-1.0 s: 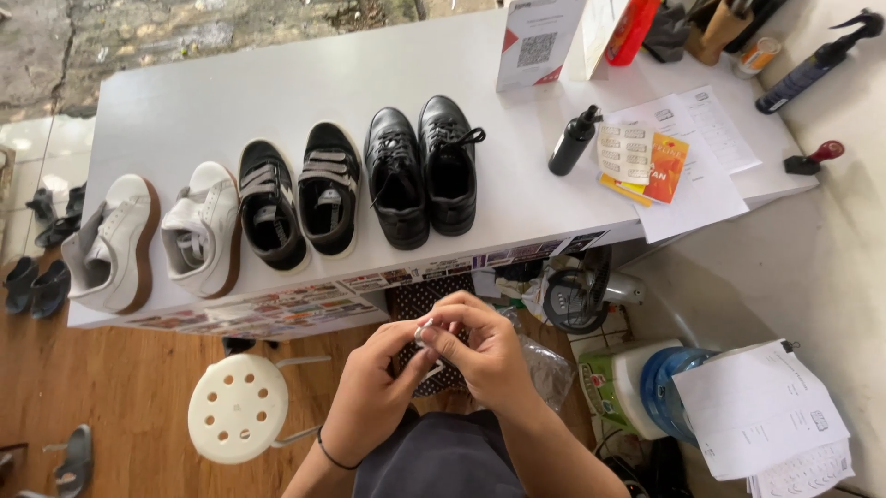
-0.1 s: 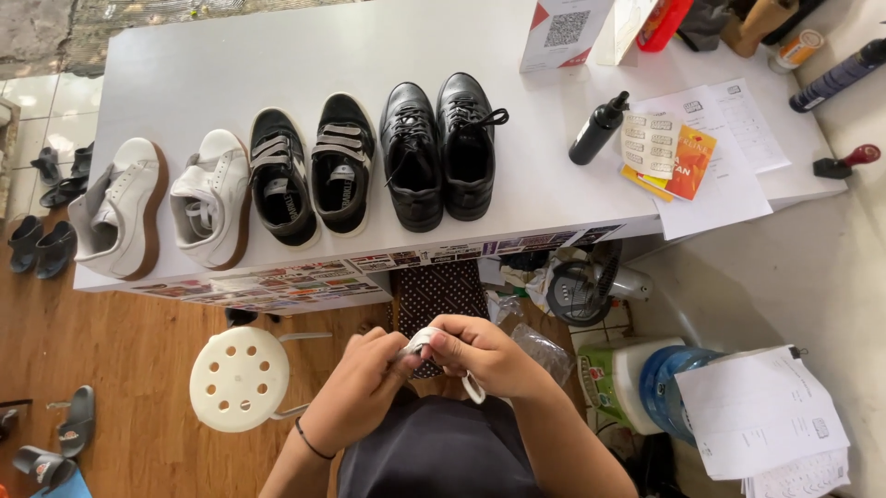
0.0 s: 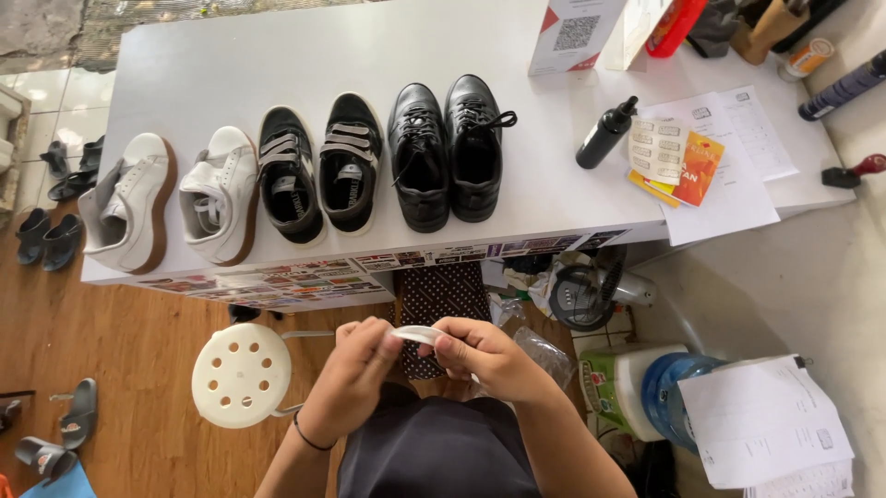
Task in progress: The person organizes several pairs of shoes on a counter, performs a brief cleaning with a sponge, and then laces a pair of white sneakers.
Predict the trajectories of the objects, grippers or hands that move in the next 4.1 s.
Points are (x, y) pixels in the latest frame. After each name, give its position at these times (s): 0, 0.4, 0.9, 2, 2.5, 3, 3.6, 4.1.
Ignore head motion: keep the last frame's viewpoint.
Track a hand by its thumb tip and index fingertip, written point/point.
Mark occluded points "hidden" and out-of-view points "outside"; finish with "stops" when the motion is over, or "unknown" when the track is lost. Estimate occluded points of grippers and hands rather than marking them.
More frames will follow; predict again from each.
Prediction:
white shoelace: (417, 335) (360, 347) (310, 311) (128, 264) hidden hidden (246, 226) hidden
white sneaker with brown sole: (131, 203) (131, 203) (131, 203) (131, 203) (131, 203) (131, 203) (160, 202) (176, 199)
white sneaker with brown sole: (220, 196) (220, 196) (220, 196) (220, 196) (222, 174) (223, 174) (250, 194) (230, 188)
left hand: (397, 337)/(387, 364) (256, 283)/(280, 326) (273, 299)/(295, 301) (75, 229)/(122, 236) (259, 221)/(260, 228) (253, 224)/(245, 195) (166, 293)/(171, 264) (209, 271)/(198, 266)
right hand: (438, 339)/(423, 355) (422, 362)/(413, 381) (362, 322)/(347, 337) (131, 277)/(133, 277) (224, 157)/(216, 155) (204, 199)/(205, 202) (225, 274)/(239, 265) (219, 264)/(223, 258)

